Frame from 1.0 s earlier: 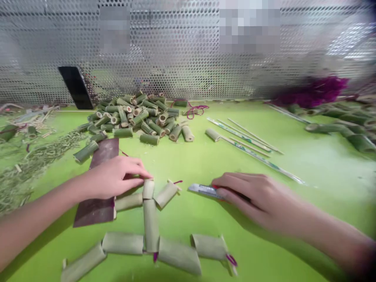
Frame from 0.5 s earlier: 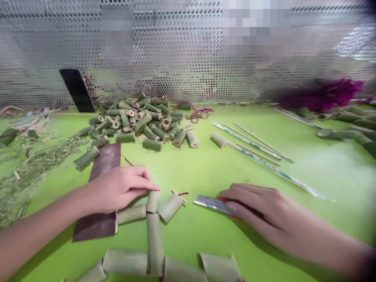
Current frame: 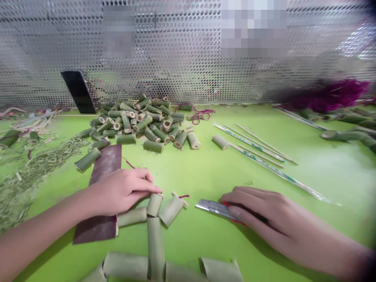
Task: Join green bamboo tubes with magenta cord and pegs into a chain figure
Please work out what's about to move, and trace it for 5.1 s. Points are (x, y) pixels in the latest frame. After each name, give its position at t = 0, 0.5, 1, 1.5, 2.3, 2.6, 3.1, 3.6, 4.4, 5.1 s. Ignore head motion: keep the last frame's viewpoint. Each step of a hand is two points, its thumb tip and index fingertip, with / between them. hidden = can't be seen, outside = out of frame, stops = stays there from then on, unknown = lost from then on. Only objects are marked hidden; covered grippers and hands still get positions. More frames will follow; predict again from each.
red utility knife: (222, 211) (223, 204) (224, 166) (197, 163) (217, 156) (206, 168) (195, 172) stops
small bamboo peg: hidden (156, 185) (192, 167) (180, 164) (186, 159) (181, 172) (180, 174) (181, 176) (182, 173) (185, 173)
left hand: (149, 189)/(162, 192) (144, 185)/(167, 175) (189, 169)/(194, 162) (180, 168)/(182, 155) (187, 165)/(187, 154) (181, 176)/(182, 169) (182, 177)/(182, 170) (183, 186)/(183, 166) (185, 182)/(181, 170) (185, 180)/(182, 172)
right hand: (230, 204)/(220, 209) (228, 197)/(222, 201) (229, 164)/(228, 169) (206, 165)/(203, 166) (224, 159)/(215, 157) (214, 168)/(210, 168) (203, 172)/(201, 173) (204, 173)/(199, 173) (205, 175)/(200, 176) (206, 176)/(202, 178)

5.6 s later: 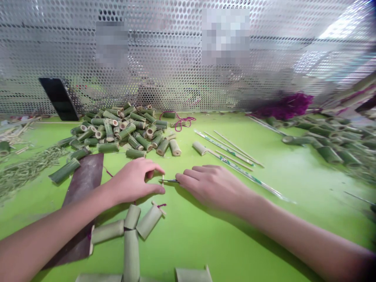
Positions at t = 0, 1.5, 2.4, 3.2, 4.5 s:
red utility knife: (175, 181) (183, 181) (173, 180) (173, 187) (170, 187)
small bamboo peg: (163, 180) (163, 180) (163, 180) (164, 191) (164, 189)
left hand: (166, 191)/(163, 175) (168, 198)/(163, 170) (168, 197)/(165, 172) (167, 200)/(165, 184) (169, 197)/(163, 188)
right hand: (185, 182)/(183, 184) (181, 182)/(185, 185) (175, 183)/(177, 182) (182, 191)/(183, 191) (177, 191)/(176, 188)

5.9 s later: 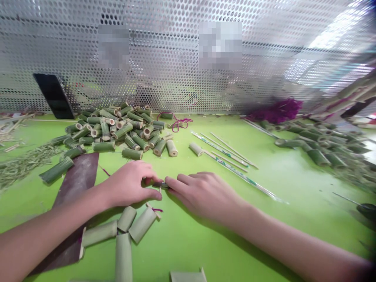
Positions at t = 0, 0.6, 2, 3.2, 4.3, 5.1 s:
right hand: (172, 191)/(170, 186) (177, 192)/(169, 185) (171, 190)/(170, 186) (168, 192)/(174, 193) (167, 190)/(171, 188) (170, 193)/(172, 192)

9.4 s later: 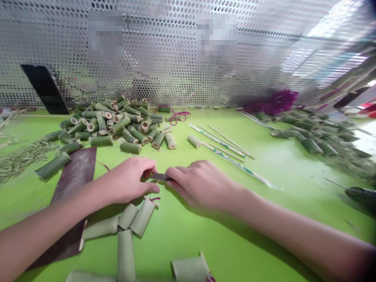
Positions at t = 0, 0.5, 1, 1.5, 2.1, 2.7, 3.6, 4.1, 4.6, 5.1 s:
left hand: (159, 187)/(150, 182) (159, 188)/(153, 179) (159, 187)/(150, 180) (158, 185)/(156, 175) (158, 186)/(154, 178) (159, 188)/(157, 178) (158, 187)/(158, 178) (159, 188)/(153, 181) stops

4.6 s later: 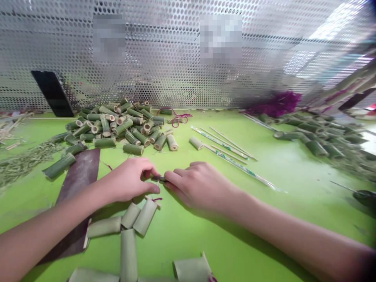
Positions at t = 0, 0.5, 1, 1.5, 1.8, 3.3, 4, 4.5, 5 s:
red utility knife: (162, 179) (162, 180) (164, 180) (167, 181) (166, 181) (196, 157) (209, 161) stops
small bamboo peg: (158, 183) (158, 183) (158, 183) (160, 184) (161, 184) (152, 144) hidden hidden hidden
magenta cord: (110, 168) (110, 168) (110, 168) (110, 168) (110, 168) (110, 168) (110, 168) (124, 185) (121, 182)
left hand: (161, 189)/(154, 182) (161, 188)/(154, 183) (160, 188)/(155, 182) (163, 190)/(159, 182) (163, 189)/(158, 182) (155, 158)/(153, 144) (132, 171)/(139, 165) (121, 168)/(122, 167) (105, 154)/(115, 150)
right hand: (167, 183)/(171, 183) (167, 183)/(171, 184) (168, 184)/(174, 184) (172, 183)/(178, 185) (170, 184)/(177, 186) (188, 155)/(190, 154) (158, 190)/(162, 197) (159, 187)/(162, 194) (161, 176)/(162, 182)

